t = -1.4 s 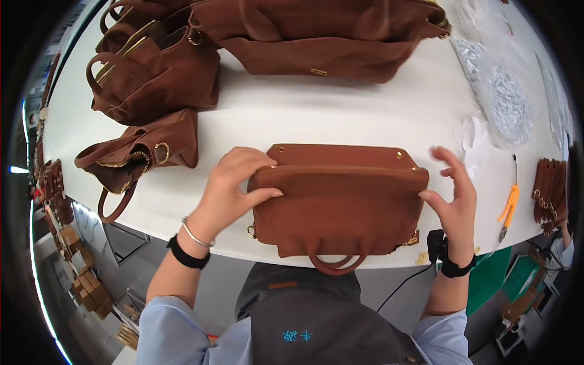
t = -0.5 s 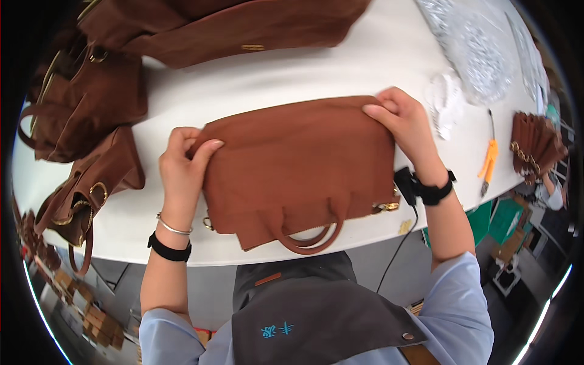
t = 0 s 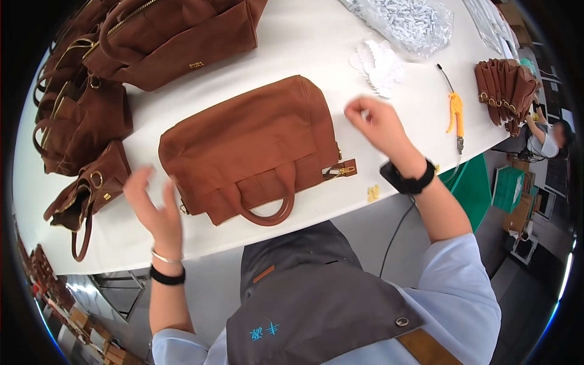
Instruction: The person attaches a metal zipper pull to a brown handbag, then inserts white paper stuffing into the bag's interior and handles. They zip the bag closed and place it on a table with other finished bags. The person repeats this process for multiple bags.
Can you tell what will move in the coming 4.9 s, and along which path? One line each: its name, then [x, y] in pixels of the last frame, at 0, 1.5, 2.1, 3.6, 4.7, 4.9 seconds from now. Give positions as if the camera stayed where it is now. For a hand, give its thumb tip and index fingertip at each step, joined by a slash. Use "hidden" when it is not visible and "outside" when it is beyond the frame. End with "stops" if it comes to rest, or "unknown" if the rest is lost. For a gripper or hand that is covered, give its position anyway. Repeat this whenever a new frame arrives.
large brown handbag: [251, 151] [246, 149] [252, 142] [257, 137] stops
left hand: [167, 180]/[152, 168] [312, 191]/[303, 194] [229, 224]/[226, 221] [243, 208]/[242, 199] [244, 210]/[245, 202] unknown
right hand: [345, 118]/[347, 110] [356, 175]/[353, 173] [400, 52]/[399, 53] [256, 223]/[259, 221] [258, 219]/[262, 219] [260, 220]/[264, 220]

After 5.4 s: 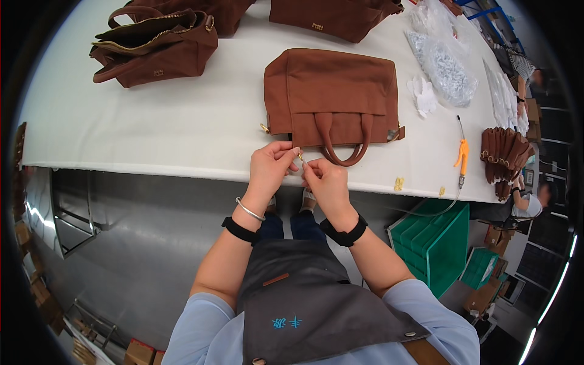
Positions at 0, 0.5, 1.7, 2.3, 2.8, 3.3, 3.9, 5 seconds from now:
left hand: [297, 150]/[297, 149] [298, 150]/[297, 149] [296, 150]/[298, 150] [293, 152]/[294, 154] [283, 148]/[283, 146] [279, 144]/[282, 147] [275, 140]/[277, 143] [286, 189]/[289, 183]
right hand: [305, 167]/[306, 170] [302, 165]/[303, 169] [301, 157]/[305, 161] [301, 162]/[304, 164] [291, 153]/[295, 156] [285, 160]/[290, 160] [284, 157]/[287, 156] [492, 272]/[495, 274]

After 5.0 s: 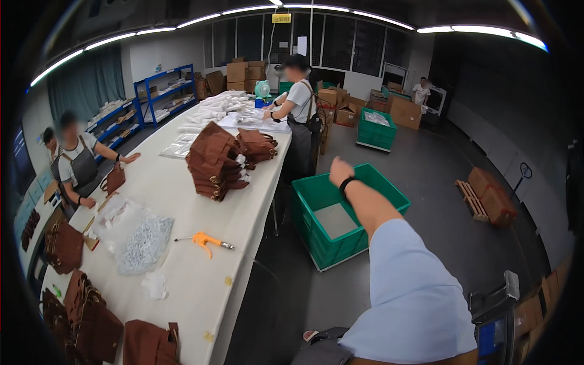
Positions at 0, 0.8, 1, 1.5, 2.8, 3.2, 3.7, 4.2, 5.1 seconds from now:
small brown handbag with white handle wrap: [257, 144] [257, 144] [257, 144] [257, 144] [257, 144] [257, 144] [254, 140] [256, 136] [249, 134]
left hand: outside outside outside outside [250, 231]/[251, 235] [262, 175]/[261, 179] [256, 148]/[261, 143] [256, 137]/[256, 136] [253, 133]/[256, 131]
right hand: [334, 170]/[337, 162] [327, 279]/[326, 278] [310, 300]/[306, 298] [307, 311]/[306, 310] [303, 228]/[301, 229] [281, 164]/[278, 165] [274, 145]/[272, 141] [270, 136]/[270, 132] [263, 135]/[259, 131]

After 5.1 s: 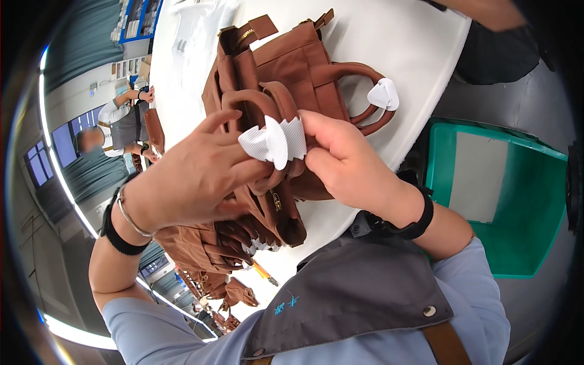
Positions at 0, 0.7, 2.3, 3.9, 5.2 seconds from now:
small brown handbag with white handle wrap: [251, 146] [257, 138] [247, 144] [245, 140] [244, 136]
left hand: [247, 198]/[255, 180] [268, 186]/[262, 177] [252, 170]/[249, 157] [269, 189]/[254, 180] [235, 167]/[228, 154]
right hand: [308, 153]/[280, 144] [295, 210]/[290, 197] [275, 149]/[273, 138] [300, 207]/[294, 200] [287, 189]/[278, 175]

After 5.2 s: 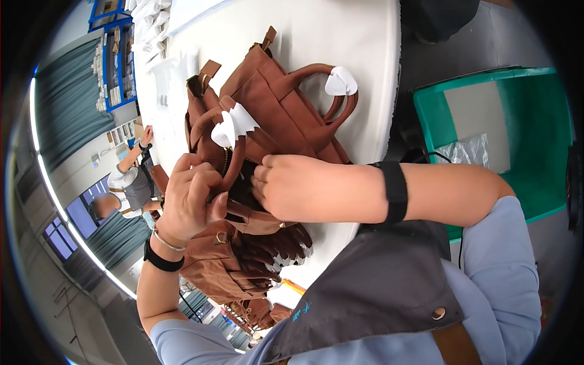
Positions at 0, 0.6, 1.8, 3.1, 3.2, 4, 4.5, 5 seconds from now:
small brown handbag with white handle wrap: [233, 164] [242, 152] [253, 162] [200, 19] outside stops
small brown handbag with white handle wrap: [278, 114] [278, 114] [278, 114] [278, 114] [278, 114] [279, 129] [265, 144] [264, 138]
left hand: [228, 192]/[217, 182] [257, 169]/[252, 160] [209, 108]/[210, 109] outside [243, 74]/[249, 42] [313, 143]/[309, 132] [275, 160]/[267, 145] [278, 163]/[269, 148]
right hand: [284, 199]/[271, 189] [251, 153]/[233, 119] [309, 198]/[308, 196] outside outside [348, 151]/[328, 151] [313, 181]/[308, 176] [310, 182]/[312, 178]

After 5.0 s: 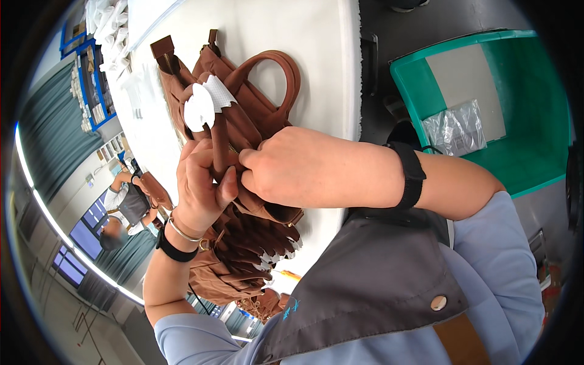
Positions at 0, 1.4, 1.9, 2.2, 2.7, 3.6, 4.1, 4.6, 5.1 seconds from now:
small brown handbag with white handle wrap: [224, 141] [224, 137] [227, 146] [224, 150] [206, 142] [176, 147] [226, 126] [225, 132] [237, 126]
left hand: [234, 169]/[222, 155] [226, 164]/[214, 151] [212, 185]/[204, 177] [201, 183]/[190, 184] [210, 173]/[196, 171] [218, 140]/[212, 130] [208, 68]/[197, 55] [208, 70]/[194, 61] [203, 64]/[205, 71]
right hand: [272, 183]/[275, 177] [279, 171]/[272, 164] [298, 186]/[303, 184] [289, 189]/[293, 183] [261, 188]/[259, 182] [249, 140]/[230, 122] [264, 85]/[266, 80] [277, 87]/[275, 79] [294, 84]/[299, 80]

